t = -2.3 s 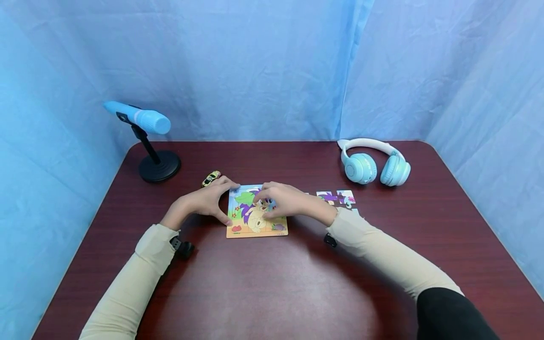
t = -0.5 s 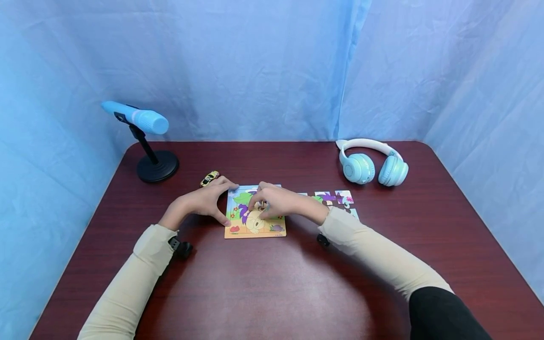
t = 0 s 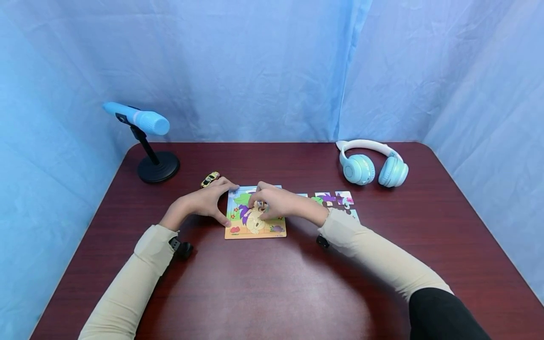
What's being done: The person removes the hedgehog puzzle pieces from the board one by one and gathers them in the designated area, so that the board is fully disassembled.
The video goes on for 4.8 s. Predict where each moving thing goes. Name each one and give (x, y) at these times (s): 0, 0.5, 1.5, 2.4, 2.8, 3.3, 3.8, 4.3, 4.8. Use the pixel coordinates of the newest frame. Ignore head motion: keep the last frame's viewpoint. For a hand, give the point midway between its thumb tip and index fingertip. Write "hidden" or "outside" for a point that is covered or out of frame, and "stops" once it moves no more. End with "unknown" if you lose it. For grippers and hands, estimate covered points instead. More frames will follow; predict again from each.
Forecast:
cream hedgehog body center puzzle piece: (258, 209) (258, 208) (265, 210) (316, 211) (326, 215) (327, 220) stops
right hand: (259, 213) (261, 213) (271, 209) (321, 209) (331, 214) stops

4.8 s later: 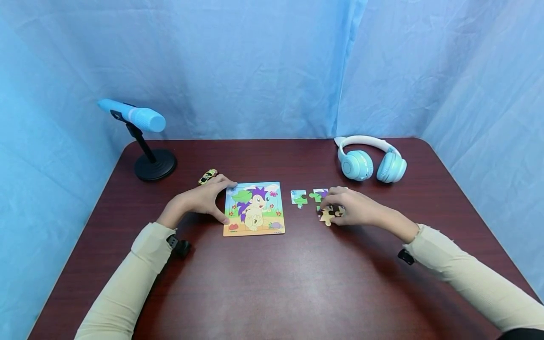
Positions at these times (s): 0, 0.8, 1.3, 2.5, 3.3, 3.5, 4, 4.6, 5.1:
right hand: (329, 215) (286, 210) (257, 208) (243, 211) stops

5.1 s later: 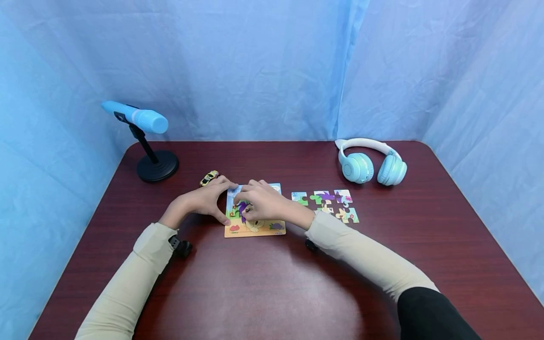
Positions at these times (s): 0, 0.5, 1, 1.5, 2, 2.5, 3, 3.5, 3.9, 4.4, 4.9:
green edge puzzle piece with purple spikes: (240, 210) (252, 207) (290, 208) (305, 216) stops
right hand: (244, 210) (257, 207) (292, 207) (309, 217) (309, 220) (308, 220) (304, 219) (287, 219) (274, 220) (272, 224) (272, 225)

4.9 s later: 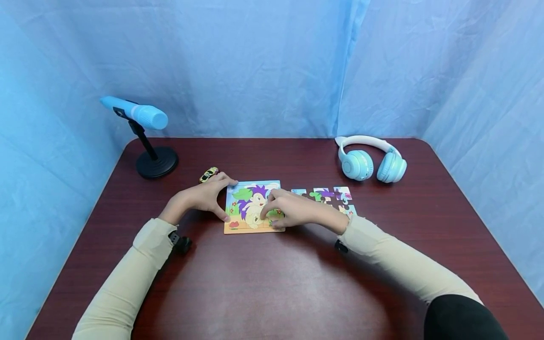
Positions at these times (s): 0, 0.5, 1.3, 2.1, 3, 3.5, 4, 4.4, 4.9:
yellow-green corner puzzle piece with purple rock: (275, 218) (273, 218) (275, 214) (333, 212) (353, 232) (355, 233) stops
right hand: (271, 222) (272, 222) (278, 219) (332, 215) (354, 233) (355, 233) (349, 231) (323, 227) (281, 220)

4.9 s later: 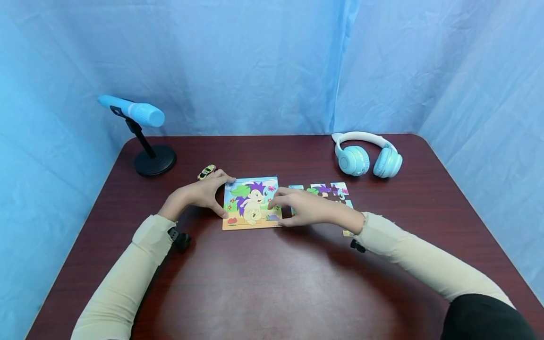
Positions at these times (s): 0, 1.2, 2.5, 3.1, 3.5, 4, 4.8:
yellow edge puzzle piece with hedgehog feet: (252, 217) (253, 218) (252, 214) (252, 217) (252, 217) (251, 217) (290, 220)
right hand: (278, 217) (255, 220) (254, 220) (256, 219) (255, 219) (255, 217) (293, 218)

